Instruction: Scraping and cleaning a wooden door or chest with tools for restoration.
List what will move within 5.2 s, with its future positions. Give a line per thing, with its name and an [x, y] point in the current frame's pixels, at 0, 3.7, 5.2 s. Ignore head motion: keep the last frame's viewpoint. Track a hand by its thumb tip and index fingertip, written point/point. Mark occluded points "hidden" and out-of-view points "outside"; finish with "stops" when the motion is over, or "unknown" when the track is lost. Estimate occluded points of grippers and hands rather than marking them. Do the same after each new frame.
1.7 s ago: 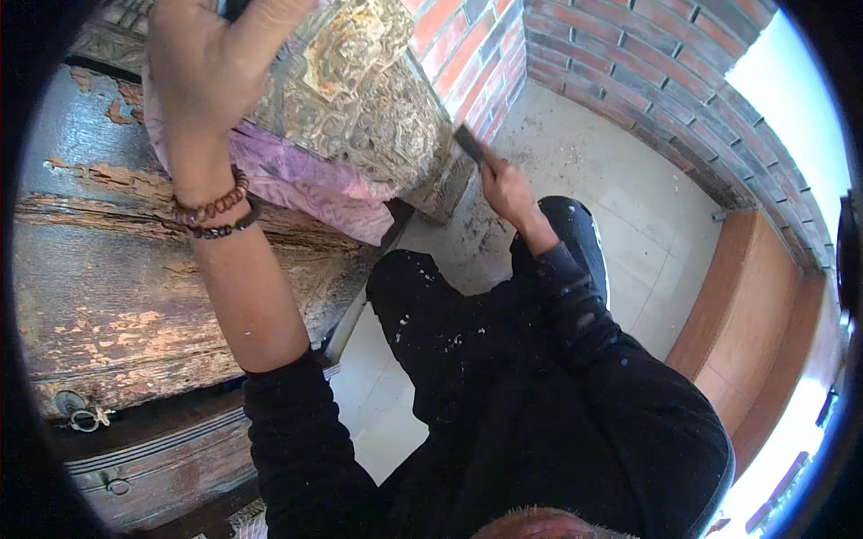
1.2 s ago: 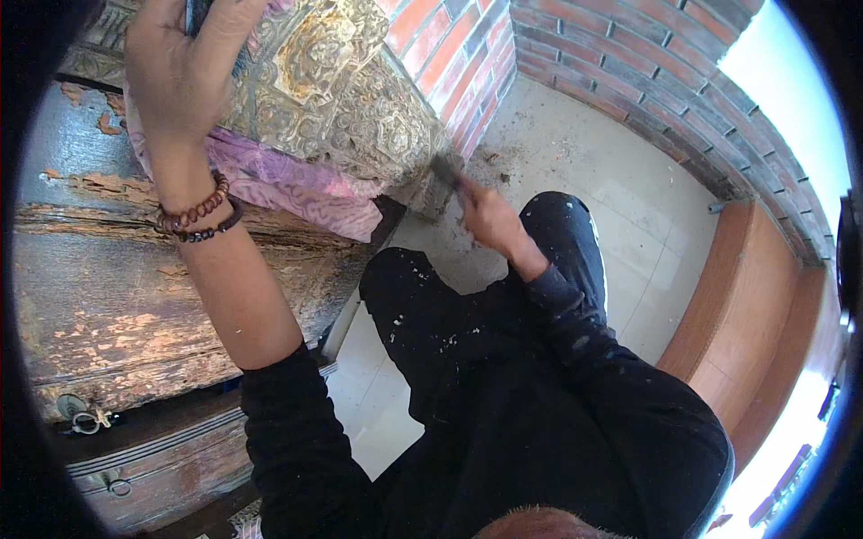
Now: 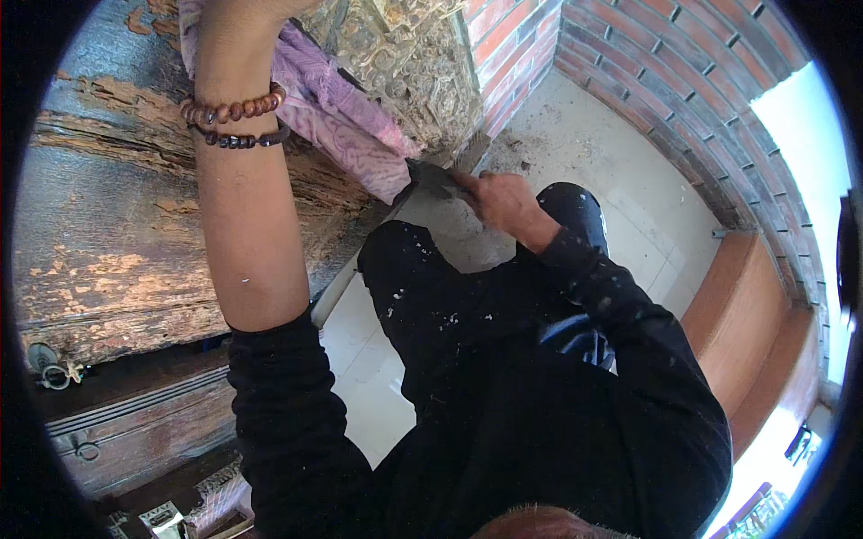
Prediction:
blue-handled metal scraper: [452, 185] [445, 199] [474, 174]
right hand: [472, 199]/[461, 180] [430, 179]/[424, 191] [466, 171]/[467, 186]

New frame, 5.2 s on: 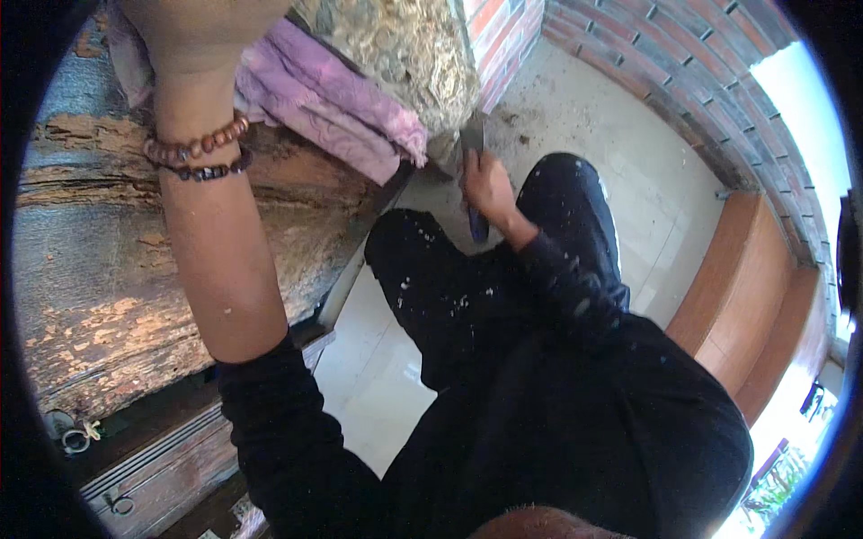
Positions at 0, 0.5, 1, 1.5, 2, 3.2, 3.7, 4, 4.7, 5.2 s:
blue-handled metal scraper: [473, 159] [447, 184] [453, 179] [446, 175] [451, 171] [454, 168] [457, 170] [448, 173] [512, 187] [464, 170]
pink patterned cloth: hidden hidden [321, 117] [327, 105] [331, 104] hidden hidden hidden [266, 241] [377, 264]
light blue scrub brush with black bristles: hidden hidden hidden hidden outside hidden hidden hidden [204, 343] [395, 209]
right hand: [464, 157]/[467, 172] [438, 178]/[446, 184] [449, 168]/[458, 181] [438, 171]/[442, 191] [444, 161]/[441, 181] [445, 167]/[453, 175] [442, 175]/[446, 185] [445, 160]/[453, 177] [508, 212]/[520, 177] [473, 194]/[466, 161]

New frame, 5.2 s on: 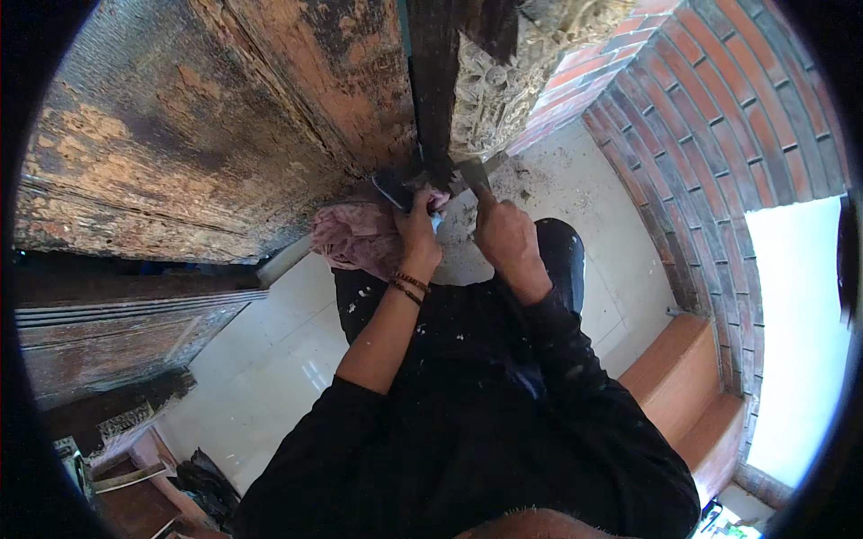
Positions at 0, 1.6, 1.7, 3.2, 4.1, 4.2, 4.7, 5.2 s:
blue-handled metal scraper: [481, 189] [461, 185] [480, 182] [534, 185] [525, 188] [516, 189] [504, 194] [489, 197]
pink patterned cloth: [359, 234] [377, 214] [395, 207] [393, 208] [386, 203] stops
light blue scrub brush with black bristles: [402, 193] [420, 176] [440, 172] [432, 174] stops
left hand: [427, 188]/[424, 186] [459, 168]/[456, 169] [465, 171]/[462, 170] [454, 174]/[457, 177] [449, 171]/[451, 173] stops
right hand: [480, 213]/[486, 182] [464, 203]/[474, 185] [469, 206]/[479, 186] [520, 211]/[524, 189] [517, 198]/[519, 179] [513, 205]/[513, 189] [504, 206]/[502, 185] [506, 201]/[504, 179]

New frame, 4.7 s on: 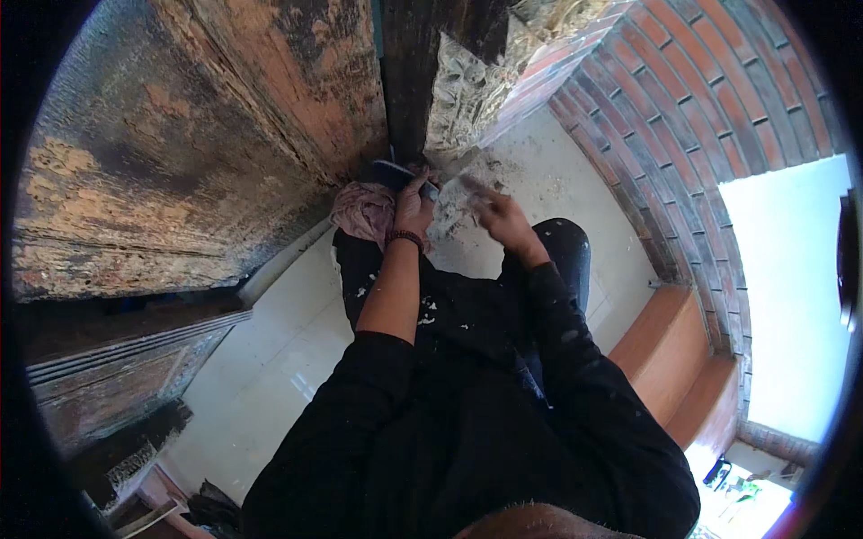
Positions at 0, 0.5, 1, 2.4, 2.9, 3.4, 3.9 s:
blue-handled metal scraper: [479, 190] [464, 195] [467, 195] [462, 223] [437, 237] [439, 236] [408, 242]
pink patterned cloth: [363, 212] [361, 217] [367, 214] [377, 223] [398, 228] [418, 233] [430, 237]
light blue scrub brush with black bristles: [402, 177] [398, 179] [402, 178] [425, 193] [431, 197] [441, 201] [504, 163]
left hand: [424, 171]/[426, 170] [420, 171]/[422, 170] [423, 171]/[425, 170] [454, 203]/[453, 194] [450, 217]/[451, 216] [454, 236]/[450, 225] [408, 209]/[403, 210]
right hand: [480, 202]/[476, 182] [481, 196]/[477, 175] [474, 210]/[471, 185] [482, 221]/[479, 205] [459, 211]/[450, 210] [450, 214]/[450, 199] [505, 186]/[491, 166]

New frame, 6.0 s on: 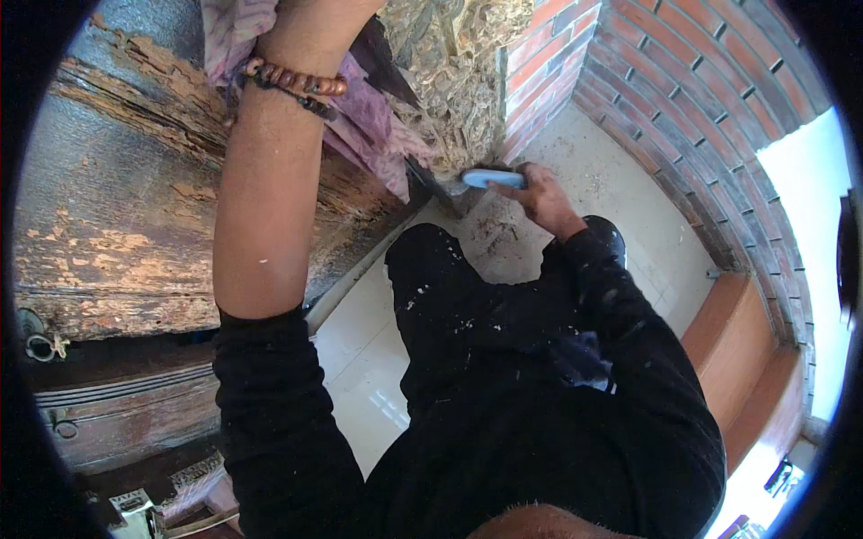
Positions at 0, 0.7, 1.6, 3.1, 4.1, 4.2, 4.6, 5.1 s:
blue-handled metal scraper: hidden hidden outside outside [458, 216] [467, 221] [487, 231] [527, 134]
pink patterned cloth: [344, 115] [372, 99] [378, 86] [369, 96] [473, 238] [478, 222] [499, 209] [399, 61]
light blue scrub brush with black bristles: [492, 178] [502, 159] [528, 181] [503, 100] [499, 199] [463, 230] [468, 238] [235, 105]
right hand: [513, 197]/[482, 185] [500, 167]/[521, 150] [518, 184]/[526, 154] [511, 131]/[530, 108] [503, 233]/[517, 210] [469, 257]/[485, 227] [483, 254]/[481, 235] [531, 139]/[537, 137]

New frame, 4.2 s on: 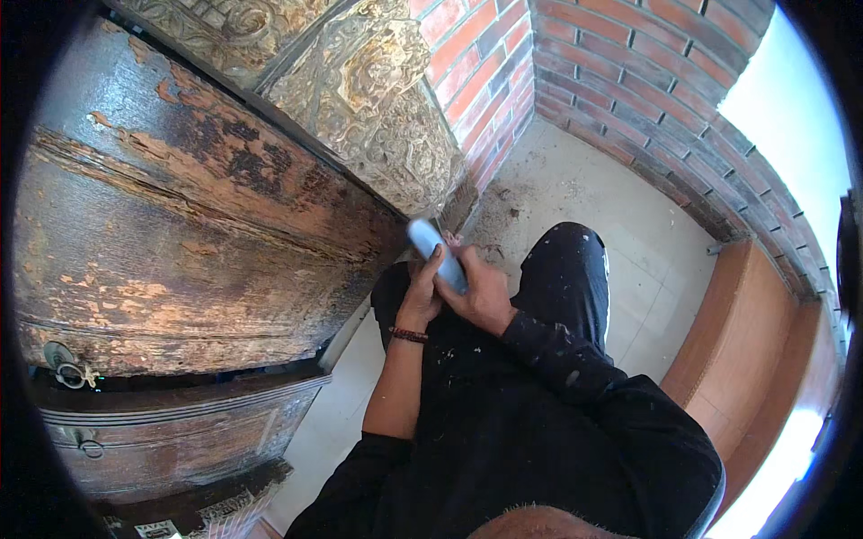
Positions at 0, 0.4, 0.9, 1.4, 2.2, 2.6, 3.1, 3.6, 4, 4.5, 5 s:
blue-handled metal scraper: [437, 244] [464, 252] [491, 155] [477, 157] [480, 159] [484, 151] [455, 186] [462, 174] [457, 175] [477, 170] [480, 157]
pink patterned cloth: [453, 245] [469, 230] [318, 128] [325, 145] [331, 138] [331, 127] [338, 138] [331, 151] [341, 146] [342, 144] [324, 148]
light blue scrub brush with black bristles: [437, 253] [445, 261] [215, 180] hidden hidden [334, 55] [311, 28] outside outside [301, 5] [300, 24]
left hand: [436, 248]/[444, 245] [436, 248]/[444, 236] [240, 136]/[230, 119] outside outside [411, 2]/outside [363, 2]/outside outside outside outside outside
right hand: [441, 276]/[452, 248] [462, 273]/[459, 257] [495, 159]/[502, 157] [485, 164]/[489, 160] [488, 166]/[493, 165] [498, 161]/[496, 161] [455, 195]/[461, 171] [466, 194]/[472, 175] [461, 191]/[467, 172] [488, 175]/[487, 165] [493, 163]/[490, 158]

